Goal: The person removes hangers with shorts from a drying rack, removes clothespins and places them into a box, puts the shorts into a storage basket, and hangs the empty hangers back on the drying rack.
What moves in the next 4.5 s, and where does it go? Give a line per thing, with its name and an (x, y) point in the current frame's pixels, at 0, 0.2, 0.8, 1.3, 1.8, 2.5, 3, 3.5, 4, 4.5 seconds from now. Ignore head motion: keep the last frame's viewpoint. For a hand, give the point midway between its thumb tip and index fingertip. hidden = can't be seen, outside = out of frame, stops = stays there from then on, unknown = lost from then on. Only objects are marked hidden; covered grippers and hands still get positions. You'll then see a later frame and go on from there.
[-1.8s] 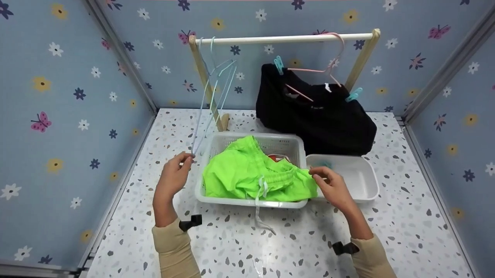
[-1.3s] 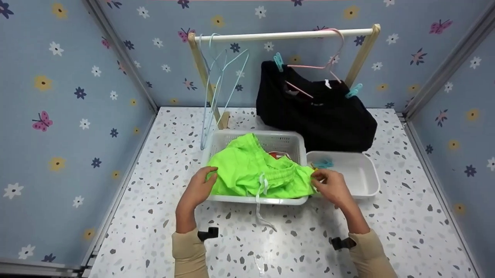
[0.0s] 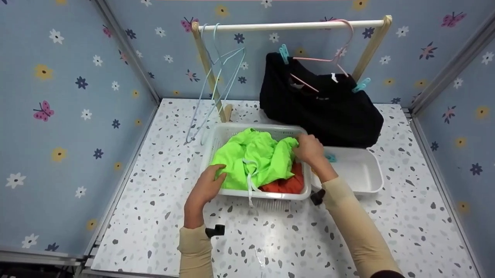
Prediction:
left hand: (220, 166) (217, 162) (208, 164) (197, 161) (172, 121) (187, 69) (202, 58) stops
right hand: (289, 140) (293, 138) (297, 157) (312, 167) (331, 163) (331, 162) (327, 161) (337, 138) (361, 97) (348, 93)

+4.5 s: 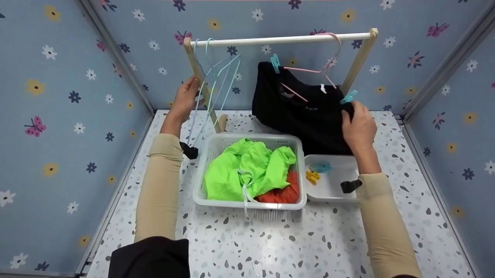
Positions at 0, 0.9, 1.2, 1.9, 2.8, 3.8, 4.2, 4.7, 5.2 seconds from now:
black shorts: (309, 115) (308, 116) (305, 122) (293, 144) (265, 163) (262, 179) (260, 182) (261, 185) (262, 186)
pink hanger: (317, 75) (322, 71) (323, 73) (309, 90) (277, 117) (272, 140) (272, 146) (272, 150) (273, 153)
teal clothespin: (349, 97) (360, 95) (367, 97) (365, 108) (330, 124) (313, 144) (309, 154) (306, 160) (307, 164)
teal clothespin: (275, 63) (269, 59) (258, 61) (228, 85) (207, 120) (217, 144) (219, 150) (221, 155) (224, 157)
left hand: (195, 73) (196, 73) (196, 73) (165, 79) (177, 123) (200, 146) (202, 150) (204, 153) (206, 157)
right hand: (340, 102) (353, 98) (359, 101) (353, 113) (320, 125) (307, 145) (302, 155) (305, 153) (308, 156)

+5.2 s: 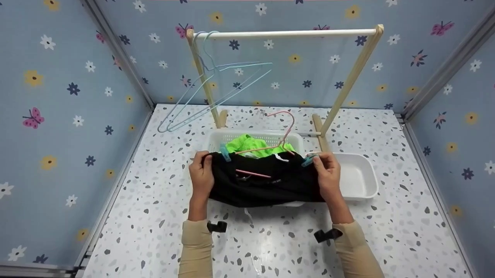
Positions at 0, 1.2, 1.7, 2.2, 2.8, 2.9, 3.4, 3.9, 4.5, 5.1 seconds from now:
black shorts: (263, 182) (268, 183) (268, 183) (268, 184) (268, 183) (268, 184) (266, 183) (265, 186) (269, 191) (267, 192)
pink hanger: (275, 149) (276, 149) (275, 149) (274, 148) (275, 148) (275, 148) (275, 148) (286, 143) (299, 150) (304, 151)
teal clothespin: (309, 161) (333, 163) (330, 163) (334, 178) (334, 178) (334, 178) (334, 178) (334, 178) hidden hidden
teal clothespin: (225, 153) (226, 155) (225, 155) (225, 155) (225, 155) (225, 155) (226, 155) (229, 156) (242, 155) (249, 161)
left hand: (207, 152) (208, 154) (207, 155) (207, 155) (207, 155) (208, 155) (208, 155) (210, 156) (223, 159) (225, 160)
right hand: (309, 153) (326, 151) (326, 158) (326, 156) (325, 149) (326, 146) (303, 139) (251, 148) (235, 151) (243, 154)

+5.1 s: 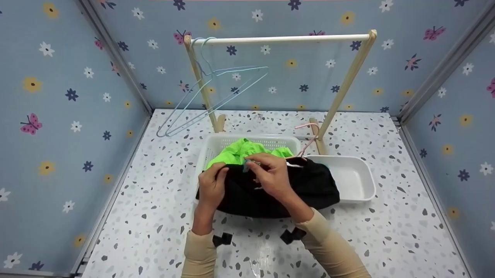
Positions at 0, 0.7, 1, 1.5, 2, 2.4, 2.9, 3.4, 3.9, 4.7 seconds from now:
pink hanger: (301, 154) (295, 152) (285, 156) (282, 155) (281, 154) (281, 154) (280, 153) (280, 152) (276, 151) (252, 154)
teal clothespin: (247, 164) (274, 164) (296, 164) (327, 160) (333, 154) (333, 158) (329, 172) stops
left hand: (223, 164) (219, 162) (215, 161) (212, 161) (212, 160) (212, 161) (212, 161) (211, 161) (213, 161) (226, 165)
right hand: (241, 158) (271, 157) (292, 156) (323, 149) (325, 148) (324, 151) (327, 152) (313, 153) (304, 159) (286, 157)

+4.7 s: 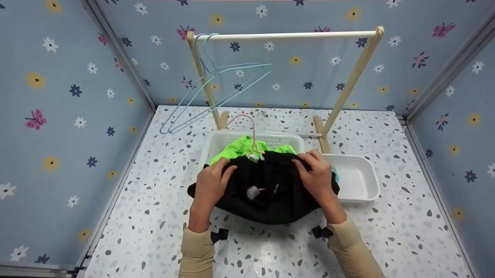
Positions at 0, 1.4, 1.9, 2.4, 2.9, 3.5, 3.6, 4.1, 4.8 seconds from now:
black shorts: (267, 192) (264, 187) (264, 187) (261, 185) (250, 171) (249, 174) (249, 174) (253, 178) (262, 185)
pink hanger: (254, 152) (240, 155) (239, 148) (238, 140) (226, 123) (226, 121) (229, 122) (249, 131) (278, 148)
left hand: (228, 163) (214, 160) (208, 155) (207, 152) (194, 143) (194, 140) (197, 140) (220, 140) (252, 144)
right hand: (288, 155) (322, 155) (320, 159) (303, 154) (286, 153) (299, 143) (306, 140) (319, 131) (323, 151)

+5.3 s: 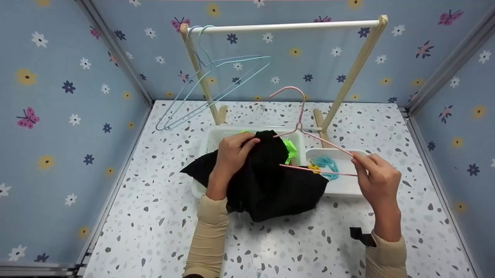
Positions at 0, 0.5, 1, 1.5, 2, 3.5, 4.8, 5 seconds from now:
pink hanger: (298, 140) (312, 145) (330, 140) (340, 131) (332, 120) (273, 82) (232, 90) (237, 92)
left hand: (253, 136) (245, 134) (237, 133) (228, 135) (224, 141) (229, 163) stops
right hand: (346, 153) (361, 160) (377, 163) (378, 164) (361, 161) (276, 118) (228, 132) (234, 139)

